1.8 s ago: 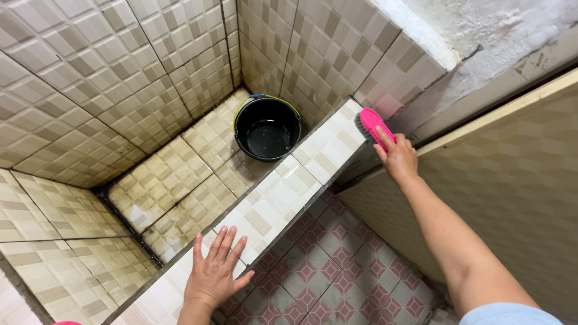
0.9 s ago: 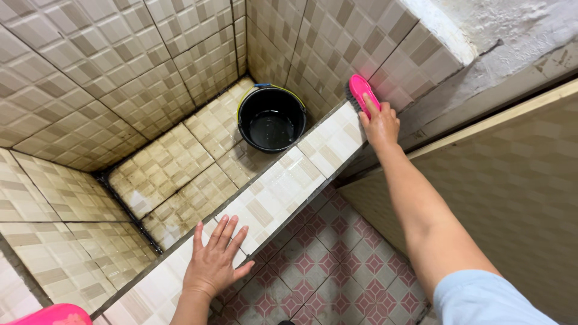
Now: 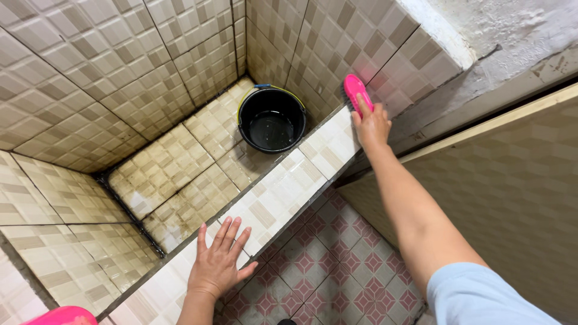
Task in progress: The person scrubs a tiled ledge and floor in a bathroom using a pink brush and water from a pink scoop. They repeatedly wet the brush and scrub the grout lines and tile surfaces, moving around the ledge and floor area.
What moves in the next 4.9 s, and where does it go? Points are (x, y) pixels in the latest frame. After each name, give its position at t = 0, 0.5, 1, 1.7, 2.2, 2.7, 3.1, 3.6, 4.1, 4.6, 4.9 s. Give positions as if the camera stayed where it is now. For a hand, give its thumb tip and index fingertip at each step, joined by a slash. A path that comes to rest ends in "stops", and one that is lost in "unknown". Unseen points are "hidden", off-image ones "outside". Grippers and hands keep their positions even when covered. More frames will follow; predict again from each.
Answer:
pink scrub brush: (359, 97) (358, 127) (350, 140) (357, 132) (317, 163) (284, 172) (264, 157) (280, 163) (267, 193) (229, 233) (202, 217)
left hand: (256, 263)/(249, 225) (255, 264)/(249, 225) (256, 264)/(248, 225) (256, 264)/(248, 226) (256, 264)/(248, 225) (256, 265)/(246, 225) (257, 263)/(247, 224) (246, 275)/(233, 240) (212, 308)/(197, 271) (214, 307)/(189, 272) (214, 307)/(190, 271)
right hand: (352, 117)/(359, 96) (356, 145)/(357, 125) (352, 158)/(351, 138) (354, 151)/(356, 129) (322, 179)/(317, 158) (293, 189)/(287, 168) (270, 181)/(265, 160) (278, 188)/(277, 164) (267, 214)/(262, 193) (238, 250)/(227, 231) (214, 239)/(206, 218)

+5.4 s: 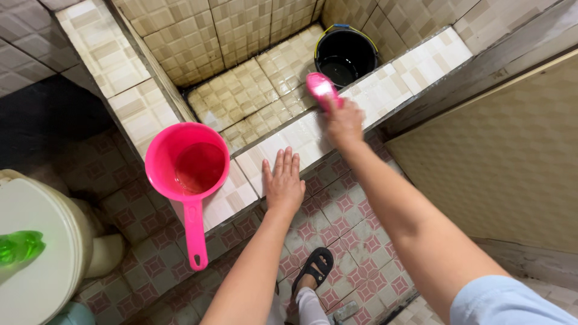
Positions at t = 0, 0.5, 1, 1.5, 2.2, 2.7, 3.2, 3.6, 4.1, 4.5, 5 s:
pink scrub brush: (325, 94) (336, 121) (340, 128) (309, 149) (306, 139) (255, 165) (234, 176) (197, 186) (181, 200) (217, 165) (226, 159)
pink water scoop: (187, 162) (187, 162) (187, 162) (187, 162) (187, 174) (118, 190) (95, 202) (78, 210) (79, 203) (50, 208) (65, 200)
left hand: (303, 182)/(295, 154) (273, 217)/(265, 191) (246, 235)/(250, 210) (192, 250)/(190, 242) (187, 226)/(195, 232) (128, 250)/(133, 249) (106, 260)/(114, 259) (92, 268)/(100, 267) (90, 262)/(99, 260) (69, 267)/(80, 264) (78, 260)/(89, 258)
right hand: (325, 115)/(325, 95) (317, 139)/(324, 118) (304, 134)/(325, 121) (285, 170)/(296, 149) (272, 151)/(291, 133) (227, 188)/(237, 164) (201, 202)/(217, 169) (175, 214)/(182, 183) (161, 234)/(167, 197) (190, 195)/(202, 163) (194, 188)/(204, 156)

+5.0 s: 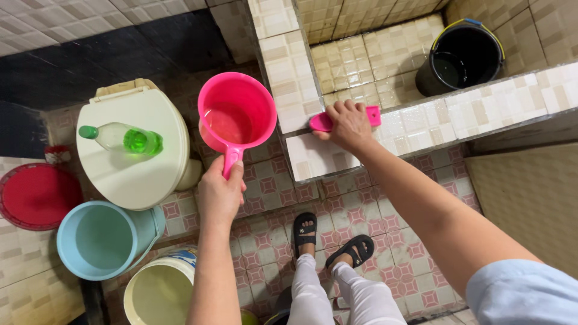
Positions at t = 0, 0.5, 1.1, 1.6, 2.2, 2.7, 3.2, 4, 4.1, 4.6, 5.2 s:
pink scrub brush: (344, 120) (332, 148) (316, 133) (299, 85) (306, 70) (305, 64) (309, 69) (286, 35) (287, 47) (269, 18) outside
pink water scoop: (237, 112) (241, 110) (256, 102) (251, 61) (223, 72) (286, 130) (333, 154) (344, 149) stops
left hand: (240, 161)/(241, 163) (245, 158)/(245, 157) (265, 152)/(254, 144) (257, 108)/(248, 101) (221, 113)/(227, 115) (251, 160)/(250, 169) (291, 173)/(285, 172) (279, 106)/(263, 103) (283, 96)/(263, 94) (299, 61)/(256, 77) (285, 55)/(254, 71)
right hand: (309, 137)/(324, 112) (301, 169)/(317, 141) (286, 151)/(299, 126) (267, 102)/(269, 82) (278, 91)/(291, 67) (278, 86)/(289, 61) (292, 99)/(289, 67) (271, 55)/(268, 21) (275, 65)/(267, 33) (254, 39)/(251, 5) (243, 15)/outside

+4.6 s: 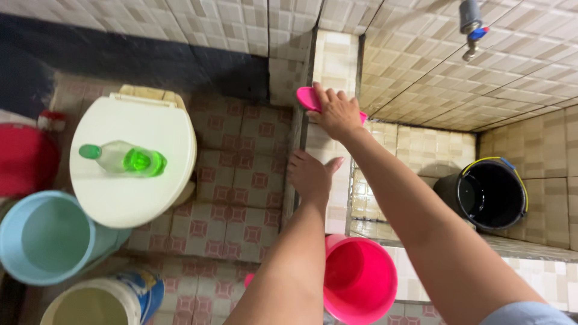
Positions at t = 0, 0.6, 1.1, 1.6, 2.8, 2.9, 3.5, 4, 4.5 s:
pink scrub brush: (331, 107) (326, 78) (345, 51) (346, 42) (331, 55) (334, 70) (338, 56) (332, 45) (339, 47)
left hand: (344, 160)/(293, 154) (332, 148)/(293, 148) (326, 146)/(293, 149) stops
right hand: (308, 119)/(317, 87) (305, 92)/(312, 59) (319, 68)/(324, 36) (319, 59)/(325, 25) (313, 68)/(324, 45) (316, 84)/(322, 56) (318, 65)/(328, 44) (313, 48)/(330, 30) (318, 50)/(334, 35)

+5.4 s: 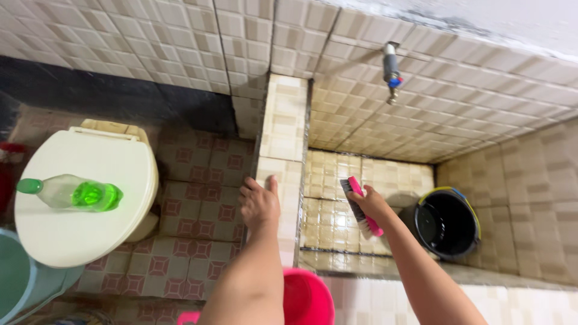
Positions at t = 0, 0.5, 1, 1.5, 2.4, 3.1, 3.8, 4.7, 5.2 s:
pink scrub brush: (362, 207) (384, 283) (375, 292) (376, 294) (374, 296) (374, 294) (374, 292) (380, 291) (358, 231)
pink water scoop: (303, 300) (303, 300) (284, 295) (279, 195) (300, 228) (347, 54) (282, 140) stops
left hand: (273, 176)/(247, 180) (253, 210)/(236, 203) outside/(235, 295) (253, 176)/(231, 183) (253, 197)/(252, 198) (282, 60)/(278, 68) (269, 179)/(264, 164) (290, 257)/(283, 238) (300, 200)/(277, 178)
right hand: (349, 192)/(365, 186) (388, 276)/(388, 270) (382, 290)/(387, 280) (383, 292)/(385, 284) (381, 291)/(383, 284) (380, 291)/(384, 281) (379, 288)/(384, 279) (390, 287)/(389, 278) (374, 217)/(359, 216)

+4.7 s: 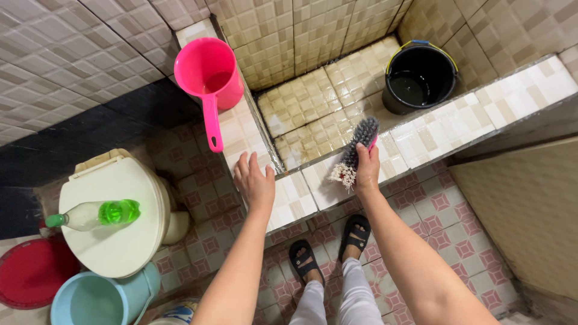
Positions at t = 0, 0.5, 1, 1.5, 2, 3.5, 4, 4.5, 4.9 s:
pink scrub brush: (356, 153) (323, 120) (269, 113) (274, 140) (267, 118) (435, 94) (405, 104) (399, 98) (397, 115)
left hand: (268, 166)/(255, 154) (261, 123)/(233, 116) (255, 114)/(241, 104) (256, 114)/(238, 106) stops
right hand: (360, 144)/(360, 139) (330, 101)/(319, 108) (270, 110)/(271, 101) (270, 137)/(279, 132) (264, 119)/(270, 115) (434, 100)/(434, 94) (408, 109)/(407, 101) (404, 104)/(405, 98) (389, 120)/(394, 121)

